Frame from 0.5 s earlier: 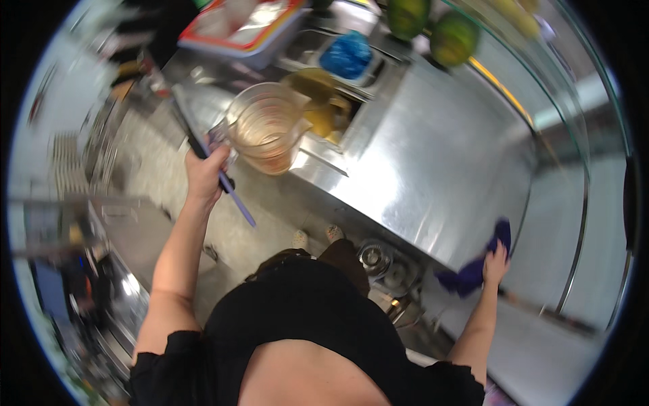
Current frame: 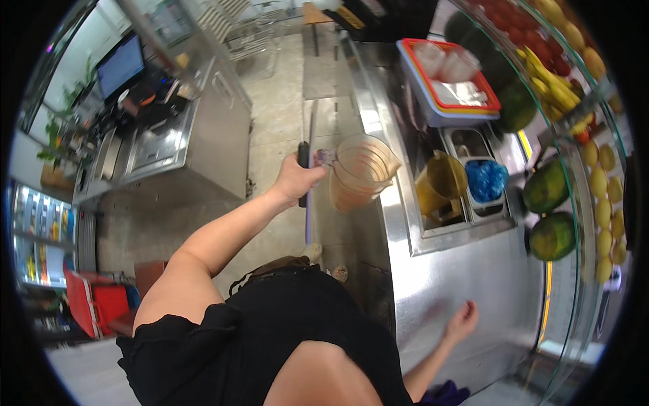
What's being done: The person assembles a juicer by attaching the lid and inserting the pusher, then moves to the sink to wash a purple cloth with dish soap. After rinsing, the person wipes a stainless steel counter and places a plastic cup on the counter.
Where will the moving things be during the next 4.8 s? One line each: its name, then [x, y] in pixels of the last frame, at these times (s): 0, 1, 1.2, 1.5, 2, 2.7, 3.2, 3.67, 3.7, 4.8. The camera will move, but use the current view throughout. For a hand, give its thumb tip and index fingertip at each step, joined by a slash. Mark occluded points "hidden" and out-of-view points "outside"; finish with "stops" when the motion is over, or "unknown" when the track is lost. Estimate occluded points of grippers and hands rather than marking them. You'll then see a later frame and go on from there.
black-handled knife: [303, 152] [327, 148] [393, 162] [429, 204] [370, 192] [126, 205] [99, 167] hidden hidden hidden
purple-handled knife: [309, 178] [340, 151] [409, 191] [463, 358] hidden hidden hidden hidden hidden hidden
large clear plastic pitcher: [360, 173] [378, 173] [435, 207] [460, 248] [416, 204] [131, 184] [95, 175] [71, 171] [68, 172] [53, 207]
left hand: [325, 169]/[318, 166] [333, 160]/[335, 167] [391, 181]/[387, 189] [433, 241]/[415, 232] [384, 223]/[365, 214] [133, 200]/[132, 209] [100, 179]/[101, 176] [92, 176]/[92, 169] [88, 180]/[89, 174] [58, 216]/[58, 215]
right hand: [461, 309]/[468, 305] [317, 202]/[316, 208] [371, 240]/[374, 233] [438, 360]/[449, 363] [431, 273]/[461, 262] [157, 195]/[160, 183] [106, 180]/[107, 171] [75, 172]/[75, 163] [73, 174]/[73, 164] [58, 210]/[56, 208]

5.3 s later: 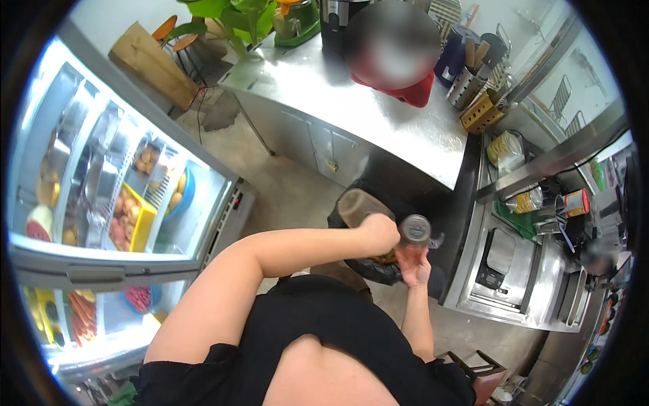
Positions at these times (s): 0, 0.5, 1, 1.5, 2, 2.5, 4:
large clear plastic pitcher: [363, 211] [334, 115] [323, 45] [333, 45] [330, 46] [330, 46] hidden
small clear plastic measuring cup: [415, 233] [409, 154] [396, 72] [393, 72] [393, 69] [392, 67] hidden
left hand: [386, 245]/[379, 242] [325, 105]/[324, 110] [313, 47]/[312, 51] [324, 51]/[322, 52] [312, 47]/[308, 45] [322, 102]/[324, 92] [492, 384]/[493, 385]
right hand: [427, 249]/[416, 243] [420, 168]/[422, 171] [390, 80]/[395, 82] [384, 83]/[390, 85] [379, 85]/[389, 81] [327, 118]/[341, 106] [458, 398]/[458, 397]

